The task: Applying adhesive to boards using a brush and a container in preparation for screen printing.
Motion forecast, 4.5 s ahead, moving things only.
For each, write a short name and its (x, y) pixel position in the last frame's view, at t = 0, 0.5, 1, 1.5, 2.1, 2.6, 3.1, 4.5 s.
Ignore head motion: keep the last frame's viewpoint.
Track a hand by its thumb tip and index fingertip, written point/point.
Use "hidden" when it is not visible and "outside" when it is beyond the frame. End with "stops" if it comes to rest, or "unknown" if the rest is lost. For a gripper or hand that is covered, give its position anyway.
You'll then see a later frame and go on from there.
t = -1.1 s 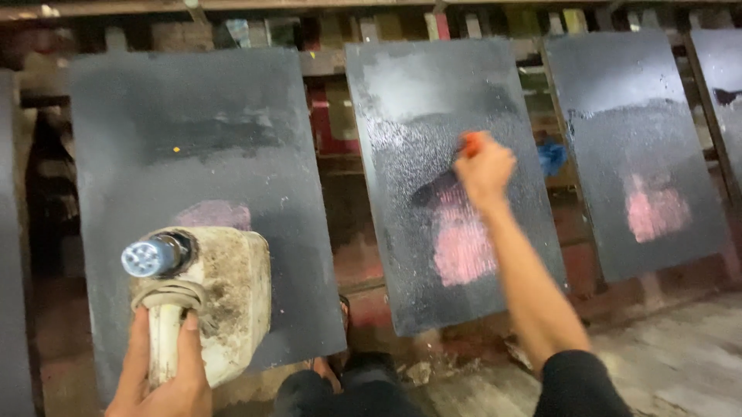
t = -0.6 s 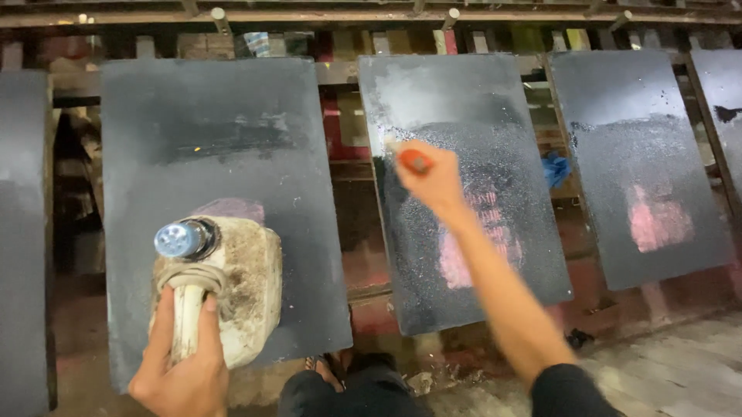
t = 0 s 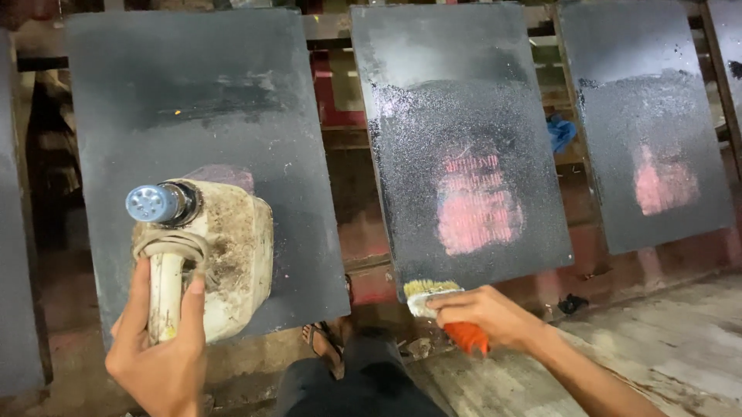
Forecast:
dirty white plastic jug with blue cap: (209, 257) (202, 258) (172, 279) (40, 369) (44, 275) (62, 258) (27, 269) outside
paintbrush with orange handle: (445, 313) (432, 302) (554, 236) (436, 298) (452, 371) (441, 373) (427, 367) (237, 162)
left hand: (196, 281)/(138, 265) (185, 283)/(128, 274) (126, 279)/(87, 263) (102, 267)/(108, 255) (130, 199)/(118, 200) (142, 188)/(140, 192) (104, 201)/(92, 199) outside
right hand: (457, 323)/(446, 327) (428, 315)/(422, 309) (548, 232)/(552, 230) (435, 291)/(446, 294) (460, 380)/(465, 388) (448, 388)/(453, 388) (436, 380)/(440, 380) (230, 173)/(226, 167)

